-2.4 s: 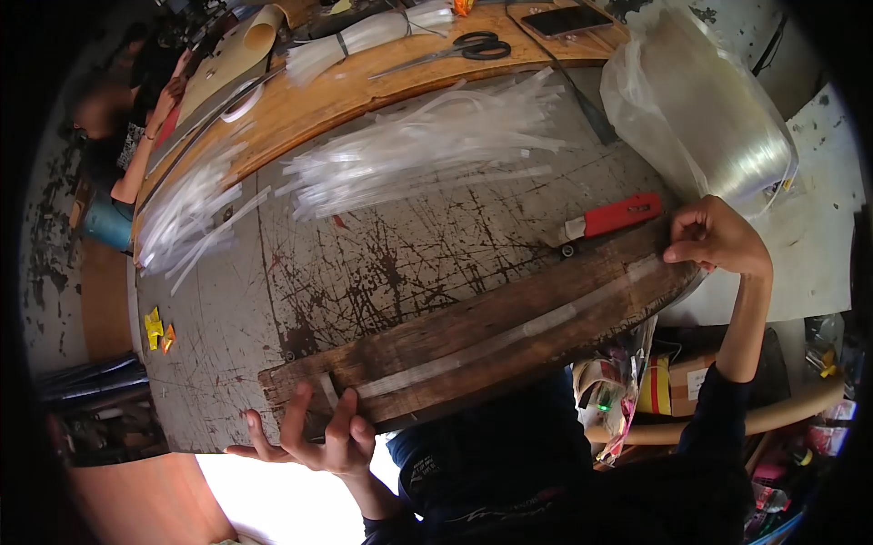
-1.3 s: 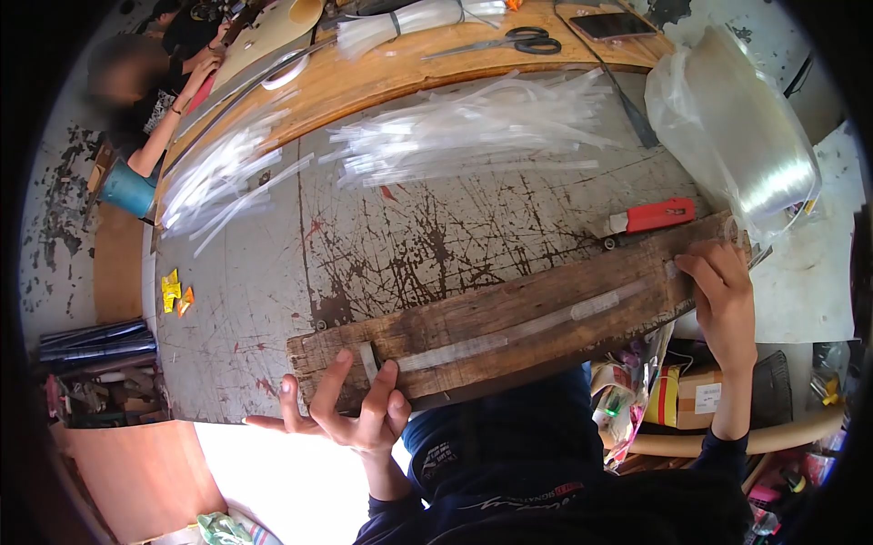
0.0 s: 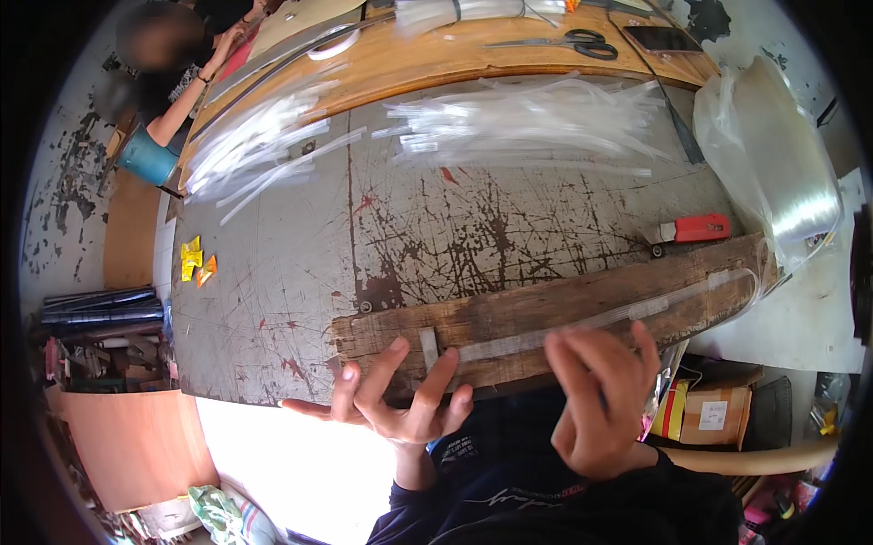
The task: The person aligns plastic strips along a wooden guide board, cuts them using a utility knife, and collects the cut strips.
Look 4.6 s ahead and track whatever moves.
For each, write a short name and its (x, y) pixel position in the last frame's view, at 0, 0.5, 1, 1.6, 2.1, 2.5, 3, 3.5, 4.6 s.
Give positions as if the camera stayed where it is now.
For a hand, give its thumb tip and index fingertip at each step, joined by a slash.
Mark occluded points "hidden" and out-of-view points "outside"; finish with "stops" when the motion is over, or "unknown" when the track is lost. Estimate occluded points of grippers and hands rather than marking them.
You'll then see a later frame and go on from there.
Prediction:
red utility knife: (696, 229) (696, 229) (687, 231) (818, 209) (725, 338) (717, 336) (709, 341) (705, 325) (732, 318)
clear plastic strip: (580, 328) (585, 326) (590, 322) (590, 322) (576, 327) (564, 338) (561, 340) (572, 340) (556, 330)
left hand: (470, 383)/(445, 366) (453, 391)/(434, 408) (450, 388)/(431, 386) (471, 398)/(444, 383) (695, 331)/(699, 283) (677, 325)/(699, 288) (677, 322)/(698, 287) (687, 296)/(702, 281) (687, 328)/(700, 303)
right hand: (569, 384)/(551, 345) (494, 391)/(492, 360) (710, 236)/(697, 216) (816, 235)/(820, 206) (728, 364)/(735, 326) (720, 364)/(731, 313) (714, 374)/(724, 319) (724, 378)/(724, 315) (709, 317)/(731, 303)

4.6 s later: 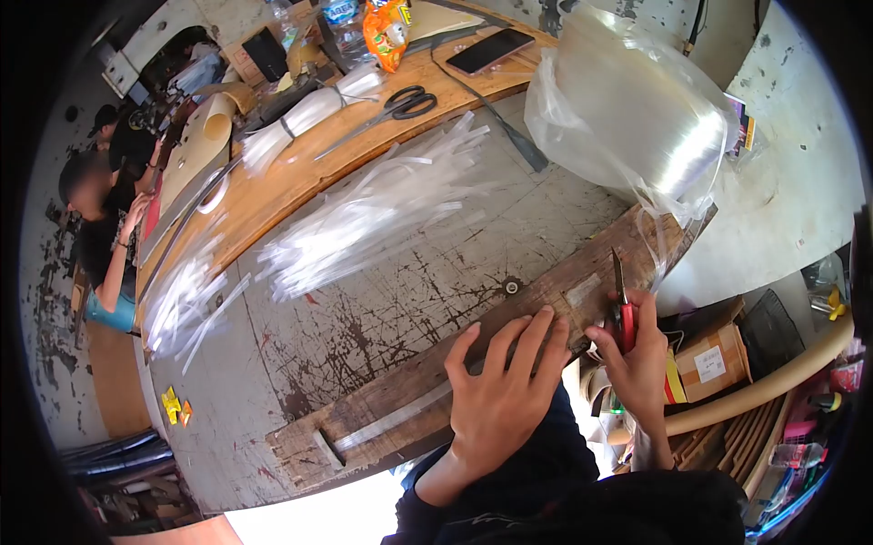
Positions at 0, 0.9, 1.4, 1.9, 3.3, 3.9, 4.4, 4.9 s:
red utility knife: (625, 313) (657, 340) (584, 375) hidden (562, 447) (573, 433) (372, 406) (354, 405)
clear plastic strip: (439, 394) (259, 218) (370, 227) (370, 227) (370, 227) (370, 227) hidden hidden
clear plastic strip: hidden hidden hidden hidden hidden (532, 437) (354, 444) (346, 440)
left hand: (556, 355)/(557, 328) (350, 195)/(341, 149) (555, 444)/(556, 431) (551, 433)/(546, 418) (499, 486)/(500, 472) (512, 482)/(506, 456) outside outside
right hand: (590, 328)/(617, 301) (637, 333)/(636, 332) (571, 378)/(565, 374) (577, 425)/(572, 414) (535, 476)/(516, 482) (541, 457)/(534, 456) (373, 443)/(386, 436) (356, 438)/(381, 430)

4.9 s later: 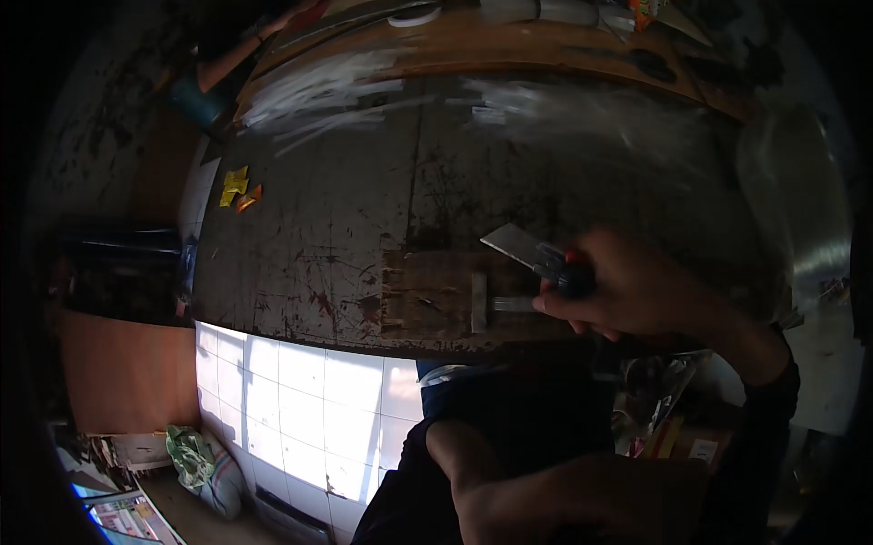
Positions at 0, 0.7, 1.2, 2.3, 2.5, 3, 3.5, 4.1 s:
red utility knife: (562, 268) (557, 265) (645, 270) (783, 280) (777, 278) (773, 277) stops
clear plastic strip: (518, 304) (517, 305) (562, 310) (638, 307) (635, 307) (635, 305) stops
left hand: outside (524, 370)/(502, 334) (508, 346)/(501, 333) (483, 340)/(491, 314) (491, 341)/(493, 314) (488, 339)/(493, 316) (496, 337)/(491, 313) (526, 332)/(500, 305)
right hand: (542, 306)/(567, 312) (544, 307)/(557, 303) (617, 311)/(619, 301) (758, 303)/(766, 299) (754, 300)/(764, 299) stops

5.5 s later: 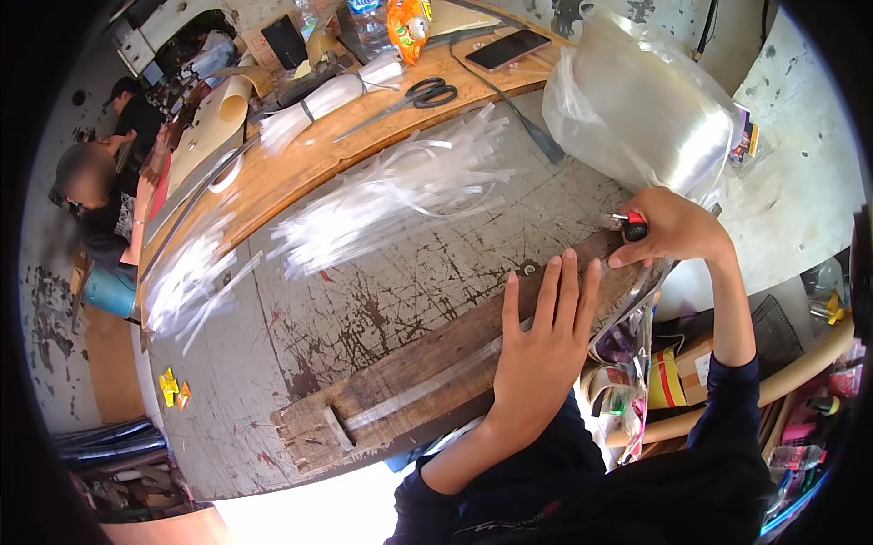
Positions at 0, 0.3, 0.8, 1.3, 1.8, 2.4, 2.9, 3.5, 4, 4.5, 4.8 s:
red utility knife: (629, 225) (647, 216) (621, 331) (614, 328) (608, 325) (604, 316) (648, 316) (640, 310) (554, 319) (536, 167) (625, 252)
clear plastic strip: (471, 362) (469, 362) (475, 365) (474, 368) (474, 365) (476, 361) (472, 365) (450, 371) (440, 379) (371, 246) hidden
left hand: (585, 331)/(593, 274) (589, 332)/(597, 279) (583, 324)/(573, 297) (583, 317)/(577, 295) (582, 312)/(578, 294) (588, 314)/(577, 299) (582, 321)/(579, 290) (553, 364)/(545, 352) (480, 452)/(483, 448) (523, 436)/(517, 418) (558, 380)/(554, 367)
right hand: (615, 264)/(642, 247) (627, 239)/(645, 204) (614, 355)/(631, 326) (606, 354)/(625, 328) (600, 350)/(622, 330) (600, 339)/(623, 324) (618, 326)/(642, 299) (595, 326)/(599, 319) (540, 347)/(551, 313) (485, 167)/(497, 159) (582, 269)/(573, 228)

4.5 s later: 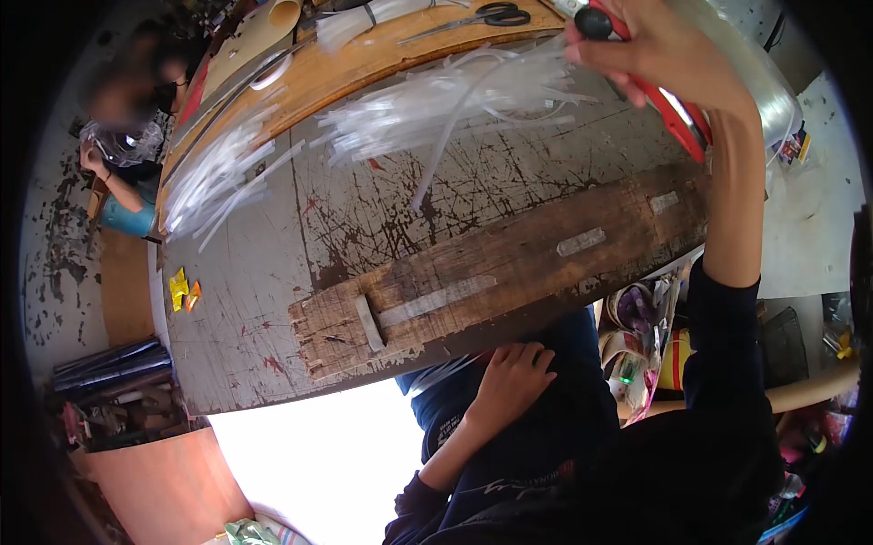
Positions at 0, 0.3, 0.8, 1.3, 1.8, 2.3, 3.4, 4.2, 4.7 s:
red utility knife: (634, 68) (712, 164) (728, 259) (728, 315) (664, 236) (422, 259) (405, 266) (408, 267) (470, 252)
clear plastic strip: hidden hidden hidden (546, 343) (561, 324) (401, 313) (394, 316) (397, 315) (432, 306)
left hand: (552, 374)/(549, 353) (590, 324)/(588, 310) (586, 332)/(584, 326) (573, 376)/(572, 368) (527, 401)/(528, 393) (384, 348)/(370, 344) (383, 349)/(369, 346) (385, 353)/(373, 345) (411, 338)/(400, 333)
right hand: (585, 57)/(597, 53) (674, 169)/(662, 134) (630, 385)/(619, 369) (734, 306)/(727, 294) (605, 254)/(612, 235) (420, 307)/(446, 300) (413, 304)/(449, 303) (407, 311)/(434, 307) (463, 299)/(501, 279)

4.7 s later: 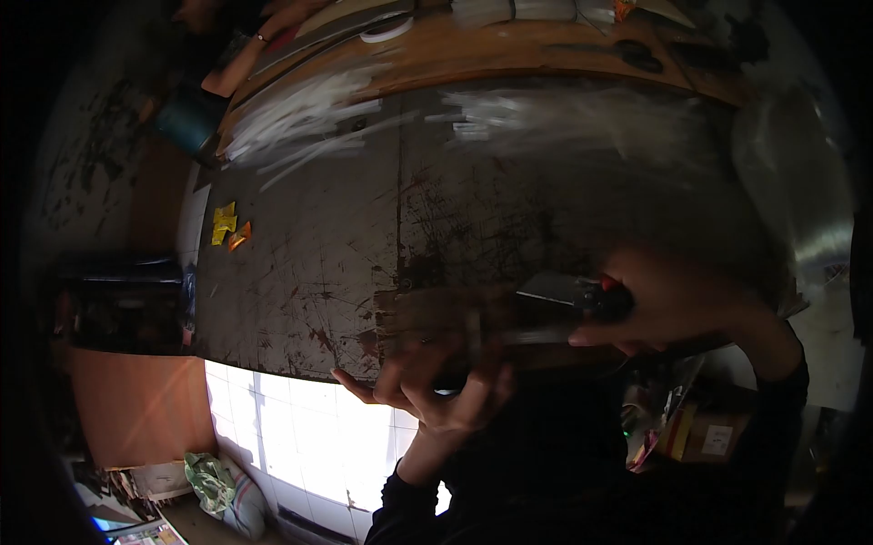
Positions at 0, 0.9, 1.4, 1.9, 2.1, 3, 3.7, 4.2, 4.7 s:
red utility knife: (595, 296) (756, 296) (786, 276) (781, 275) (780, 272) stops
clear plastic strip: (539, 335) (625, 336) (636, 323) (637, 321) (639, 322) (601, 328) (614, 329) stops
left hand: (505, 360)/(491, 350) (487, 347)/(475, 357) (487, 350)/(469, 360) (484, 353)/(469, 358) (487, 353)/(472, 355) (685, 366)/(697, 297) (727, 333)/(746, 284) (733, 331)/(739, 296) (730, 333)/(739, 298)
right hand: (580, 340)/(610, 328) (738, 337)/(739, 325) (762, 301)/(773, 296) (760, 300)/(770, 298) stops

